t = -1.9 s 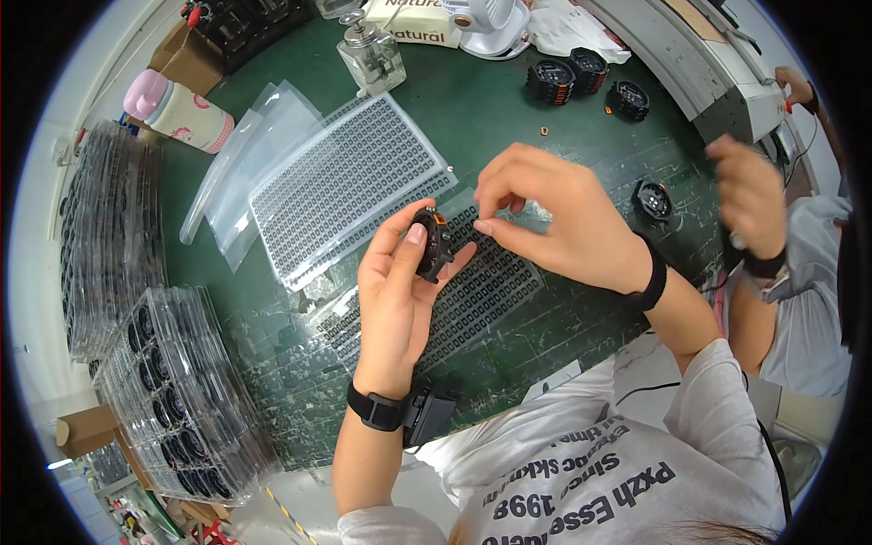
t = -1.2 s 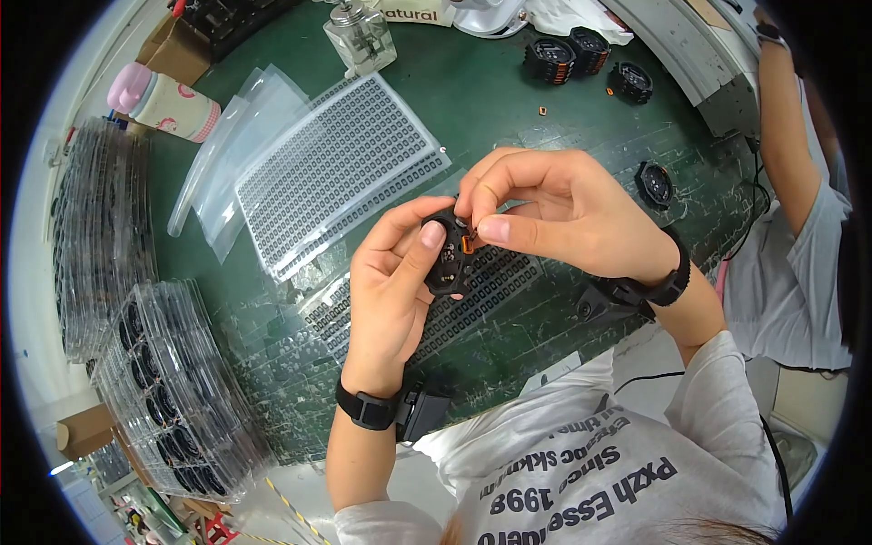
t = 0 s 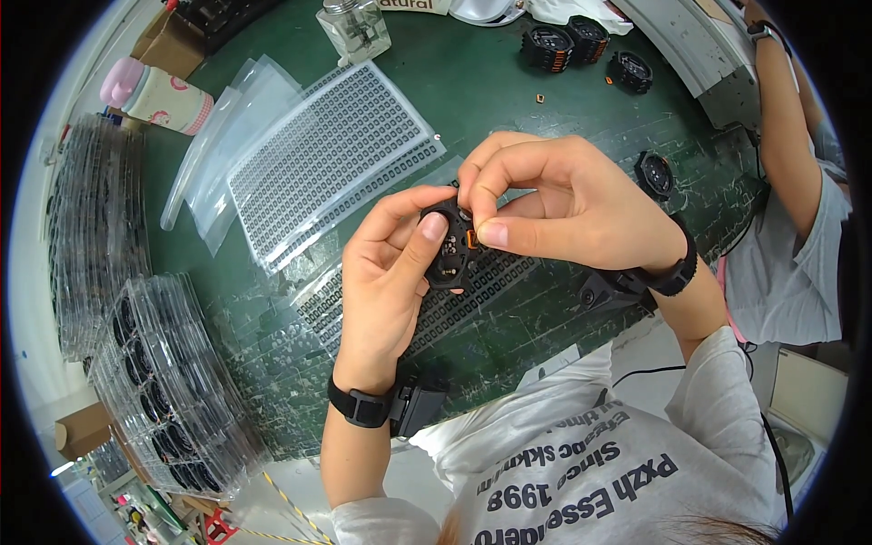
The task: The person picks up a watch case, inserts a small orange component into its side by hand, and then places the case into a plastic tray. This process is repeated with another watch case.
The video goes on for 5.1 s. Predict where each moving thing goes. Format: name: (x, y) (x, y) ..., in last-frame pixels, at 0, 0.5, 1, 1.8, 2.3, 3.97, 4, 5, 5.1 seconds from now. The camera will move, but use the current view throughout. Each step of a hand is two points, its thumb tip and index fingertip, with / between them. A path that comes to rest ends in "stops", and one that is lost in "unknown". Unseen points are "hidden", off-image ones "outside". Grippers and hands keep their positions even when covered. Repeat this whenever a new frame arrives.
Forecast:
black watch case with orange side buttons: (447, 245) (449, 246) (442, 247) (442, 262) (439, 263) (309, 225) stops
black watch case with orange side buttons: (655, 174) (655, 174) (655, 174) (655, 174) (655, 174) (413, 184) (405, 189) (397, 207) (398, 207)
left hand: (436, 218)/(446, 190) (439, 218)/(448, 191) (433, 220)/(442, 191) (433, 239)/(431, 202) (432, 240)/(429, 206) (390, 198)/(384, 185) (383, 198)/(377, 184) (376, 194)/(383, 176) (376, 194)/(384, 177)
right hand: (493, 236)/(490, 231) (493, 236)/(492, 228) (487, 244)/(489, 226) (495, 269)/(509, 212) (492, 270)/(499, 211) (458, 204)/(452, 190) (463, 195)/(457, 179) (485, 195)/(485, 182) (485, 194)/(485, 184)

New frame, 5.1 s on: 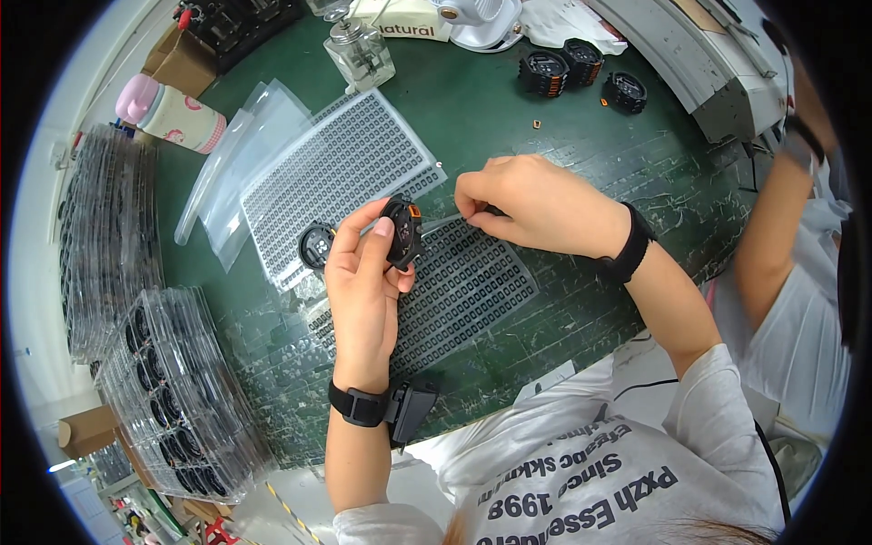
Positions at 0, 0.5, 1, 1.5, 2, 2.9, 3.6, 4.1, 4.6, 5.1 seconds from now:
black watch case with orange side buttons: (401, 233) (403, 234) (418, 254) (420, 257) (419, 258) (419, 258) (415, 259) (415, 265) (418, 273) (303, 253)
left hand: (380, 220)/(387, 204) (383, 223)/(391, 206) (397, 229)/(409, 212) (399, 234)/(411, 216) (397, 233)/(406, 217) (401, 234)/(406, 216) (392, 235)/(399, 214) (395, 243)/(390, 217) (398, 246)/(389, 221) (278, 233)/(277, 227)
right hand: (481, 219)/(482, 210) (479, 222)/(477, 205) (458, 240)/(451, 235) (454, 239)/(448, 239) (452, 241)/(446, 241) (451, 238)/(446, 238) (454, 250)/(450, 233) (459, 265)/(468, 220) (461, 278)/(463, 231) (457, 209)/(450, 194)

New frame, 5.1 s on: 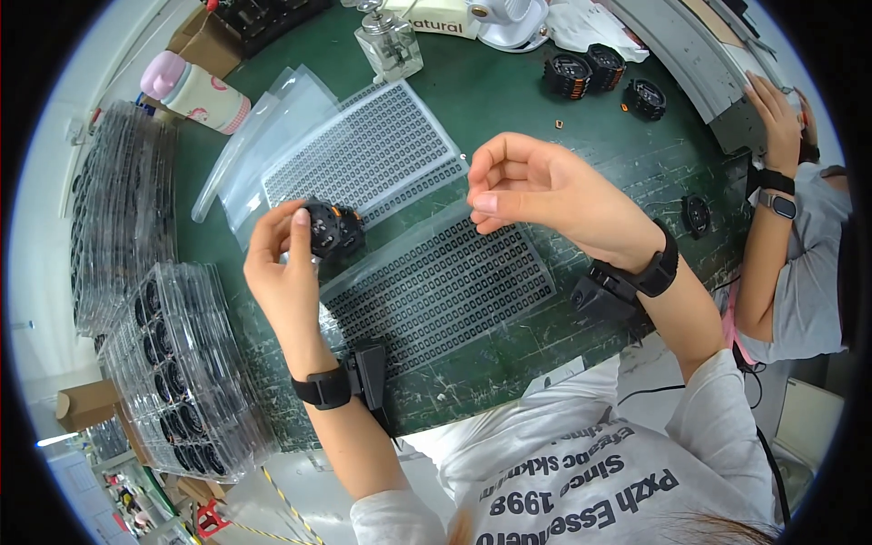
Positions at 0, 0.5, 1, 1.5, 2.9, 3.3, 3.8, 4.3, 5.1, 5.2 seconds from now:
black watch case with orange side buttons: (341, 240) (342, 236) (338, 236) (421, 266) (441, 300) (440, 296) (437, 291) (444, 294) (441, 280) (444, 275)
black watch case with orange side buttons: (328, 230) (340, 229) (340, 227) (443, 264) (460, 296) (467, 293) (466, 290) (465, 290) (461, 279) (462, 274)
left hand: (302, 212)/(300, 207) (339, 217)/(315, 199) (364, 235)/(318, 210) (476, 327)/(415, 214) (504, 386)/(427, 229) (501, 386)/(423, 227) (500, 384)/(420, 217) (504, 383)/(426, 221) (494, 347)/(434, 216) (493, 335)/(433, 213)
right hand: (484, 197)/(477, 183) (479, 202)/(469, 189) (470, 236)/(457, 205) (465, 291)/(443, 221) (469, 304)/(462, 263) (477, 306)/(472, 262) (485, 300)/(471, 255) (478, 303)/(468, 258) (468, 308)/(451, 266) (465, 305)/(449, 258)

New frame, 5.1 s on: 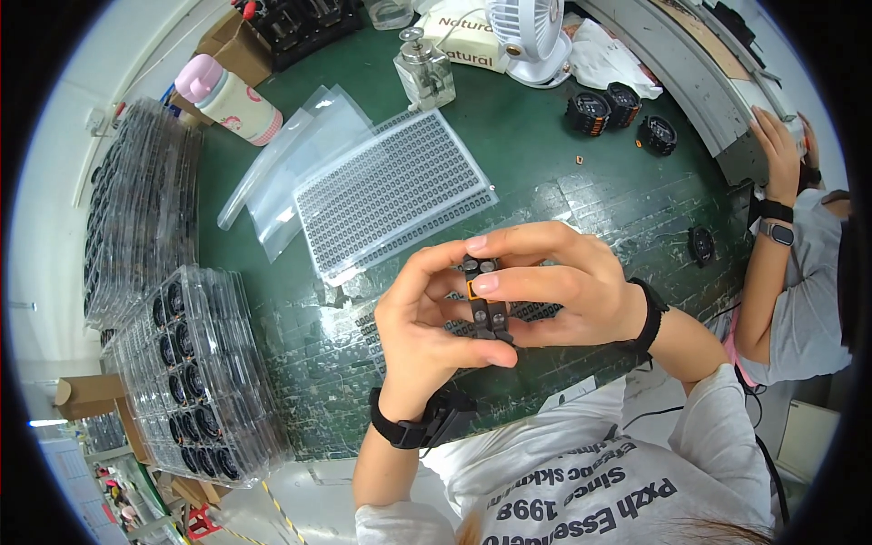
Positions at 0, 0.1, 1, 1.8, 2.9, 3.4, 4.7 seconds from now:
black watch case with orange side buttons: (478, 300) (481, 295) (485, 268) (439, 290) (159, 409) (152, 368) hidden
black watch case with orange side buttons: (496, 300) (497, 295) (501, 263) (454, 293) (157, 402) (149, 359) hidden
left hand: (522, 361)/(472, 242) (521, 350)/(471, 240) (521, 304)/(481, 223) (454, 297)/(435, 240) (166, 418)/(149, 389) (144, 359)/(148, 352) (490, 238)/(495, 225)
right hand: (498, 326)/(493, 287) (495, 324)/(490, 280) (511, 300)/(496, 257) (485, 306)/(456, 294) (497, 277)/(501, 277) (493, 279)/(495, 276) (539, 264)/(546, 252)

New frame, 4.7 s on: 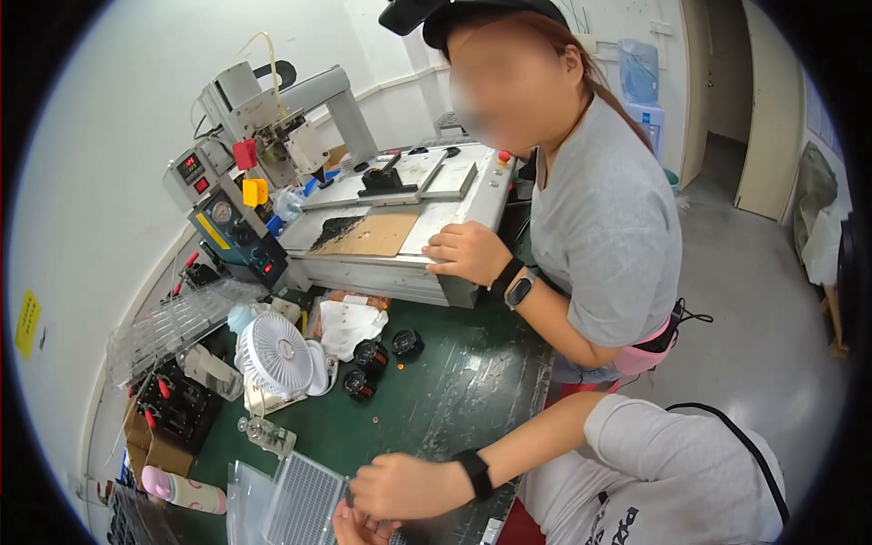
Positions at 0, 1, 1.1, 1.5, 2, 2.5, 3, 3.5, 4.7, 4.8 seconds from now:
black watch case with orange side buttons: hidden (371, 508) (376, 507) (382, 506) (411, 516) (401, 519) (403, 518) hidden (402, 521) (403, 521)
left hand: (350, 510)/(355, 498) (335, 519)/(331, 507) (339, 516)/(337, 505) (342, 513)/(344, 503) (352, 514)/(357, 504) stops
right hand: (382, 503)/(379, 496) (393, 495)/(377, 490) (393, 494)/(379, 489) (391, 493)/(387, 488) (353, 506)/(353, 505) (353, 506)/(357, 512) unknown

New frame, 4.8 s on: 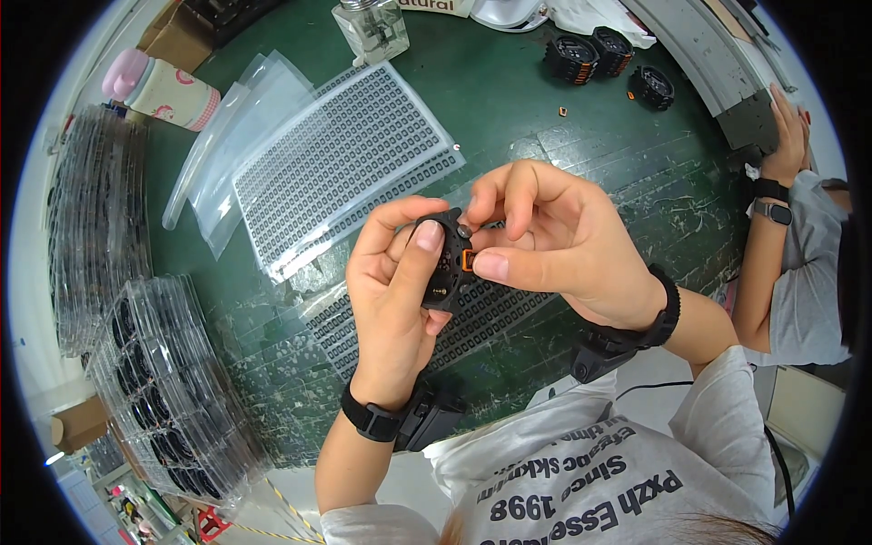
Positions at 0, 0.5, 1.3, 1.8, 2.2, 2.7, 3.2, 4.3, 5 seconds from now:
black watch case with orange side buttons: (446, 262) (445, 265) (446, 291) (445, 274) (442, 246) (442, 247) (430, 244) (430, 227) (428, 232)
left hand: (422, 217)/(436, 201) (429, 228)/(438, 211) (428, 240)/(455, 225) (433, 237)/(458, 226) (431, 220)/(450, 212) (430, 219)/(447, 212) (421, 220)/(443, 214) (419, 222)/(435, 209) (421, 223)/(439, 207)
right hand: (494, 268)/(512, 232) (491, 273)/(522, 230) (481, 311)/(456, 228) (473, 277)/(455, 228) (464, 221)/(441, 208) (452, 221)/(435, 212) (444, 209)/(426, 211) (443, 197)/(422, 208) (443, 194)/(424, 206)

